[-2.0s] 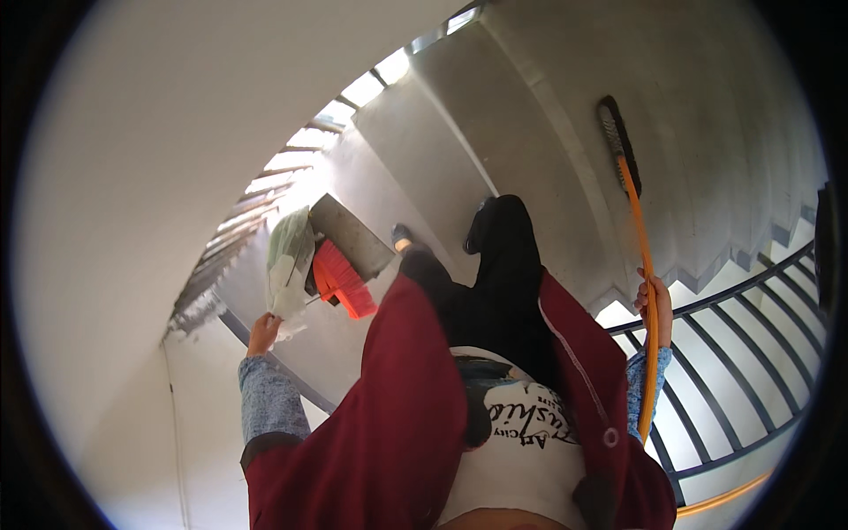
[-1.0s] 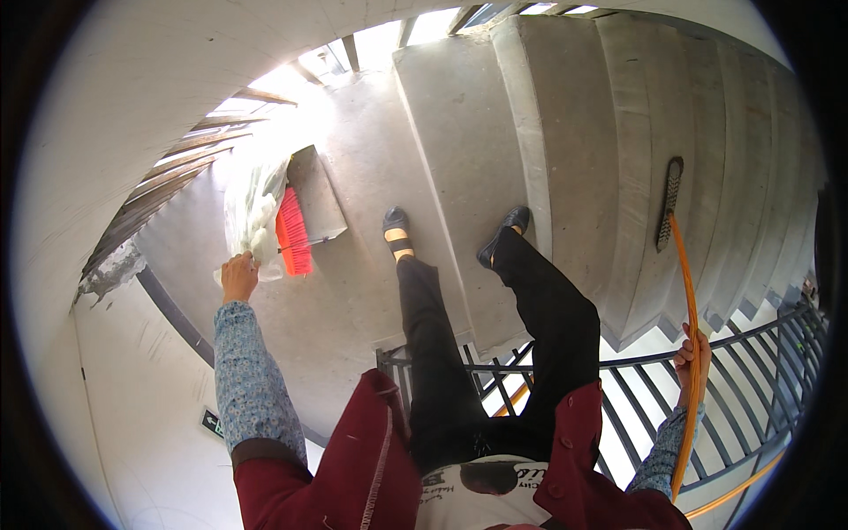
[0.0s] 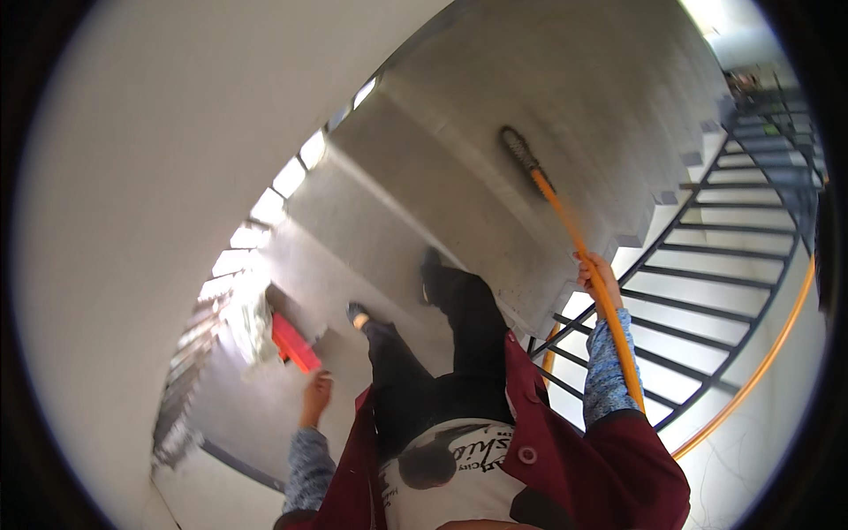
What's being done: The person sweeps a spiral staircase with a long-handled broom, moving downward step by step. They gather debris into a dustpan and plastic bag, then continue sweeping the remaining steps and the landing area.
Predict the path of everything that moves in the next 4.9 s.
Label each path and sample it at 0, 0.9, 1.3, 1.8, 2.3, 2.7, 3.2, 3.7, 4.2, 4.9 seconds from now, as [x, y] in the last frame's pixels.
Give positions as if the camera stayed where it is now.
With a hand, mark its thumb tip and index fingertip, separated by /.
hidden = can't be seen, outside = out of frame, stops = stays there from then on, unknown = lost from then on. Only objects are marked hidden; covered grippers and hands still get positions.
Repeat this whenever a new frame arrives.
orange-handled broom with dark bristles: [575, 236] [623, 229] [649, 184] [675, 193] [589, 55] [571, 20] [561, 17] [575, 35] [614, 84] [646, 120]
left hand: [328, 380]/[326, 372] [667, 255]/[671, 249] [744, 260]/[744, 253] [702, 204]/[705, 196] [644, 68]/[652, 73] [613, 37]/[622, 29] [613, 49]/[619, 43] [647, 107]/[659, 96] [718, 219]/[727, 218] [715, 244]/[719, 237]
right hand: [588, 251]/[576, 255] [588, 233]/[584, 234] [564, 168]/[573, 175] [614, 177]/[625, 185] [513, 55]/[525, 66] [492, 29]/[506, 34] [477, 37]/[493, 39] [492, 55]/[505, 57] [521, 110]/[536, 110] [574, 133]/[586, 141]

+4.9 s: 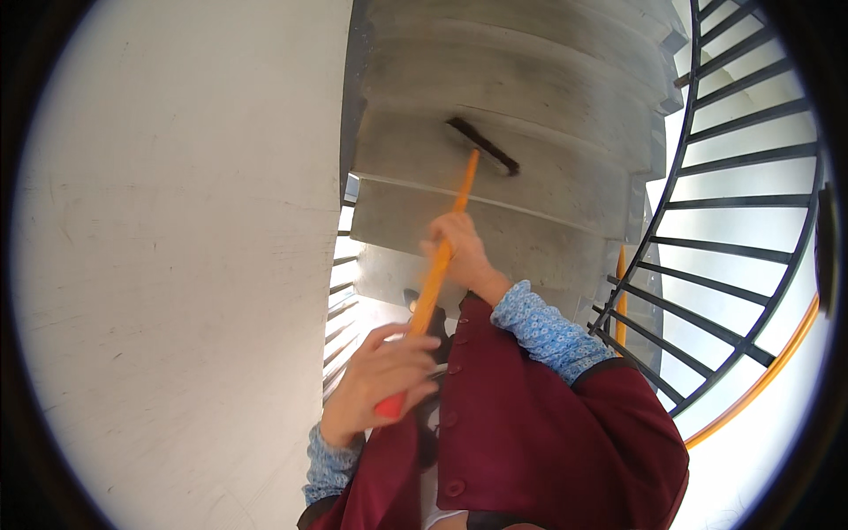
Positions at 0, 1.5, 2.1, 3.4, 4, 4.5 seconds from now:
orange-handled broom with dark bristles: [458, 209] [608, 310] [574, 297] [421, 274] [361, 251] [352, 294]
left hand: [435, 382]/[426, 382] [582, 367]/[581, 360] [534, 380]/[529, 376] [383, 380]/[377, 378] [355, 345]/[355, 347] [341, 385]/[345, 389]
right hand: [431, 240]/[442, 241] [569, 301]/[575, 305] [522, 296]/[530, 299] [407, 296]/[415, 294] [357, 282]/[365, 277] [354, 316]/[357, 312]

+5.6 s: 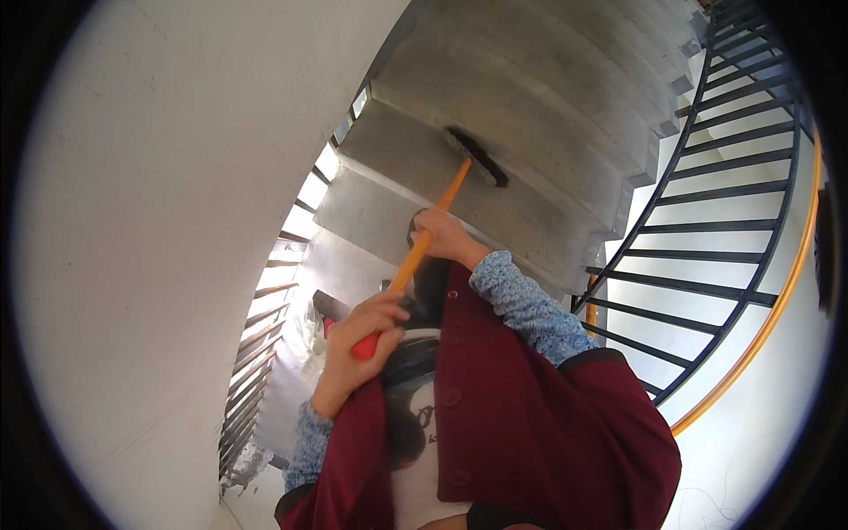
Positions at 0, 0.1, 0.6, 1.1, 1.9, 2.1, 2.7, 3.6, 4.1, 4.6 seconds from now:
orange-handled broom with dark bristles: [439, 212] [430, 228] [414, 241] [549, 326] [564, 332] [566, 337] [553, 321] [514, 311] [445, 291] [412, 272]
left hand: [400, 329]/[397, 328] [399, 325]/[398, 323] [364, 400]/[361, 402] [549, 440]/[520, 430] [563, 409]/[563, 401] [555, 379]/[552, 373] [547, 344]/[544, 340] [523, 408]/[514, 402] [428, 403]/[425, 394] [391, 337]/[389, 337]
right hand: [408, 240]/[414, 234] [404, 248]/[414, 244] [367, 275]/[379, 273] [479, 340]/[488, 333] [507, 328]/[514, 330] [528, 327]/[533, 330] [526, 311]/[532, 312] [454, 323]/[465, 324] [393, 312]/[406, 309] [388, 279]/[397, 281]

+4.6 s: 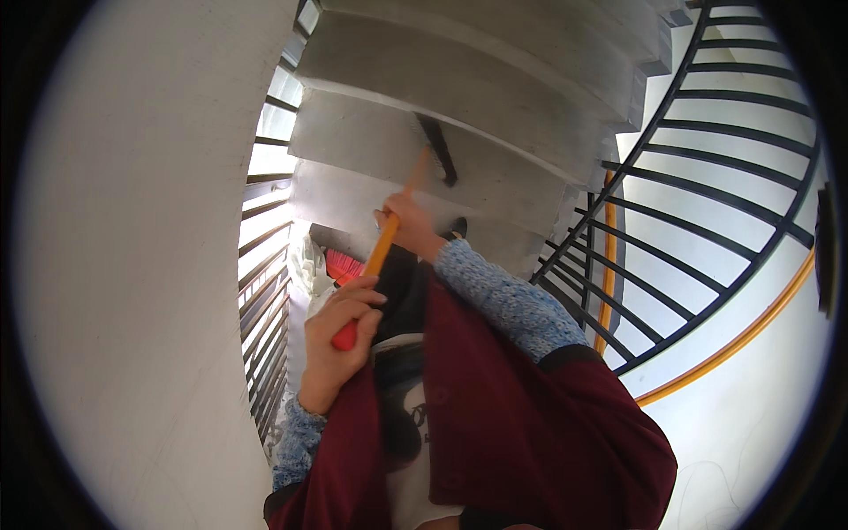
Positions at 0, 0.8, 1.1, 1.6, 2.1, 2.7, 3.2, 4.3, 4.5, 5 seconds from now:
orange-handled broom with dark bristles: [399, 209] [327, 176] [317, 157] [294, 213] [294, 230] [304, 265] [361, 240] [474, 345] [508, 326] [433, 317]
left hand: [374, 312]/[372, 312] [345, 300]/[342, 305] [318, 299]/[325, 299] [312, 367]/[317, 375] [312, 388]/[306, 393] [338, 423]/[320, 431] [357, 374]/[345, 375] [449, 445]/[434, 445] [477, 382]/[473, 377] [434, 415]/[425, 410]
right hand: [377, 217]/[389, 217] [318, 211]/[328, 204] [312, 193]/[322, 186] [301, 258]/[311, 248] [301, 270]/[310, 261] [310, 306]/[321, 294] [356, 259]/[366, 256] [427, 363]/[434, 355] [475, 318]/[482, 320] [398, 326]/[407, 324]

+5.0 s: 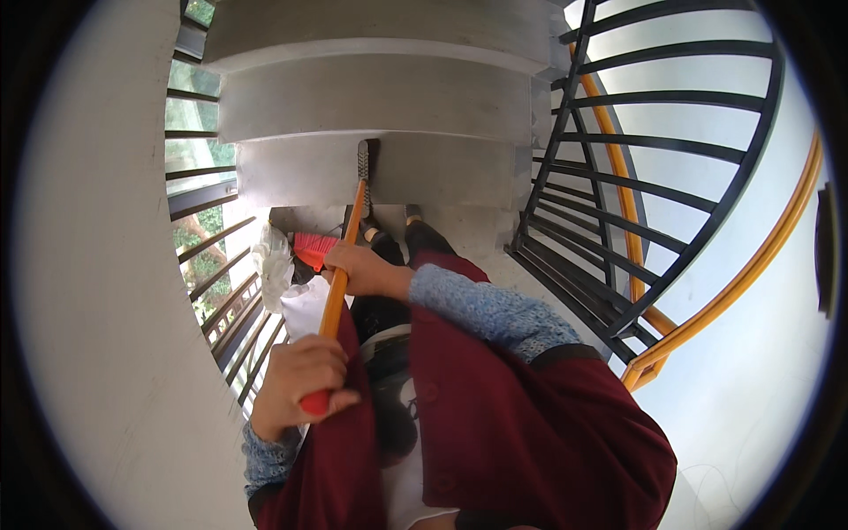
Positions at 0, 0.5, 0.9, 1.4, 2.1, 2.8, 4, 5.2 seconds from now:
orange-handled broom with dark bristles: [348, 242] [356, 242] [349, 249] [312, 240] [243, 261] [207, 262] [265, 262] [340, 248]
left hand: [356, 394]/[334, 386] [352, 346]/[341, 347] [334, 375]/[321, 378] [315, 346]/[319, 351] [259, 368]/[267, 372] [216, 373]/[228, 376] [283, 363]/[282, 372] [328, 389]/[314, 393]
right hand: [330, 277]/[340, 271] [343, 274]/[354, 268] [345, 281]/[351, 272] [313, 269]/[321, 262] [268, 285]/[271, 279] [243, 282]/[239, 278] [290, 288]/[292, 281] [343, 284]/[352, 276]

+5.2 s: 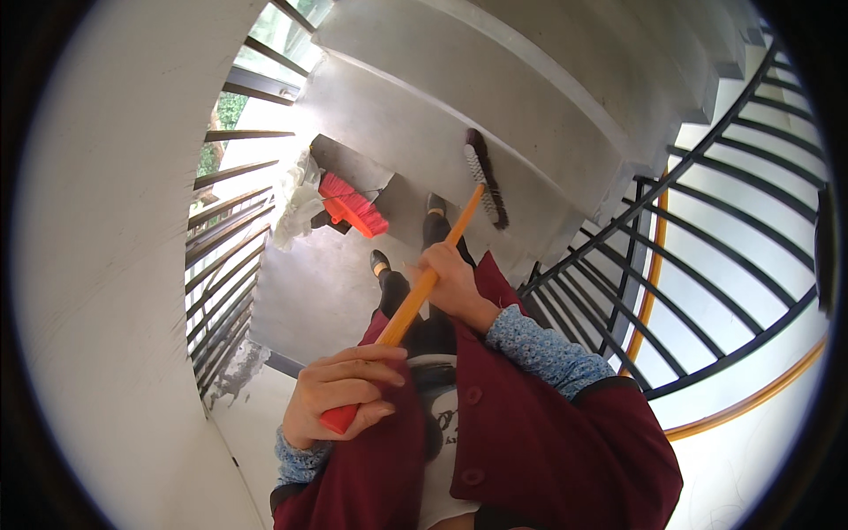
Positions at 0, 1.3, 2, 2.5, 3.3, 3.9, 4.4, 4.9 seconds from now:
orange-handled broom with dark bristles: [449, 241] [464, 382] [479, 373] [454, 353] [387, 320] [430, 368] [448, 404] [439, 421]
dustpan with red brush and plastic bag: [330, 199] [330, 199] [330, 199] [330, 199] [330, 199] [325, 192] [374, 253] [463, 334]
left hand: [393, 406]/[369, 405] [399, 436]/[397, 436] [460, 406]/[457, 407] [435, 430]/[436, 429] [327, 389]/[340, 367] [298, 194]/[291, 184] [348, 273]/[342, 260] [469, 361]/[470, 352]
right hand: [406, 270]/[421, 268] [429, 349]/[437, 351] [449, 341]/[456, 341] [411, 332]/[419, 332] [370, 323]/[377, 322] [425, 372]/[426, 373] [447, 400]/[445, 401] [437, 419]/[437, 419]

